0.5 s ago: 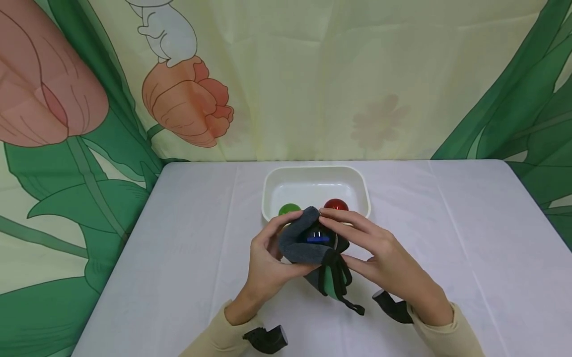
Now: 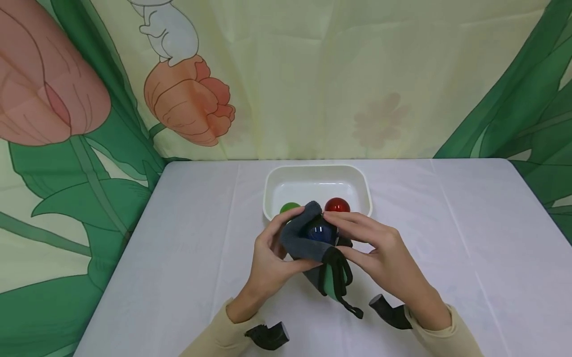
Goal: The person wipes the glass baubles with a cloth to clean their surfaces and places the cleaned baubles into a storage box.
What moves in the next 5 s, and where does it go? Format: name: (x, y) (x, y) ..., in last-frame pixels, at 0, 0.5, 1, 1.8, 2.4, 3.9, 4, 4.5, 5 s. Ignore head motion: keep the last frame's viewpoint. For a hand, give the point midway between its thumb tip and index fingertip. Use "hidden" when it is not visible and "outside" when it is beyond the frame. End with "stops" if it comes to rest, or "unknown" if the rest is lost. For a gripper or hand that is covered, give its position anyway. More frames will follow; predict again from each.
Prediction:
dark gray and green cleaning cloth: (314, 253) (315, 255) (314, 254) (315, 255) (311, 251) (311, 246) (311, 246) (303, 246) (296, 250)
blue glass bauble: (320, 233) (321, 235) (322, 234) (319, 234) (316, 232) (317, 229) (318, 230) (332, 211) (342, 196)
left hand: (314, 233) (315, 236) (315, 237) (314, 237) (312, 232) (311, 229) (310, 229) (298, 233) (290, 239)
right hand: (332, 234) (333, 242) (335, 234) (335, 235) (330, 240) (328, 232) (331, 234) (341, 217) (349, 199)

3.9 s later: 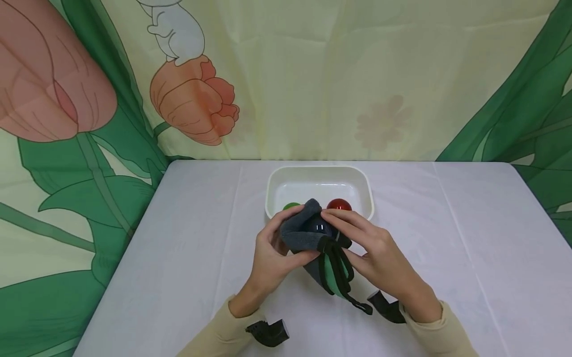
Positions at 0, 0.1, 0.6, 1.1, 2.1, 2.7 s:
dark gray and green cleaning cloth: (314, 245) (314, 245) (306, 245) (298, 249) (301, 253) (304, 264)
blue glass bauble: (320, 228) (321, 229) (335, 211) (345, 196) (348, 193) (345, 199)
left hand: (314, 228) (313, 228) (300, 232) (292, 238) (293, 249) (290, 260)
right hand: (331, 231) (333, 233) (343, 217) (351, 200) (351, 194) (345, 201)

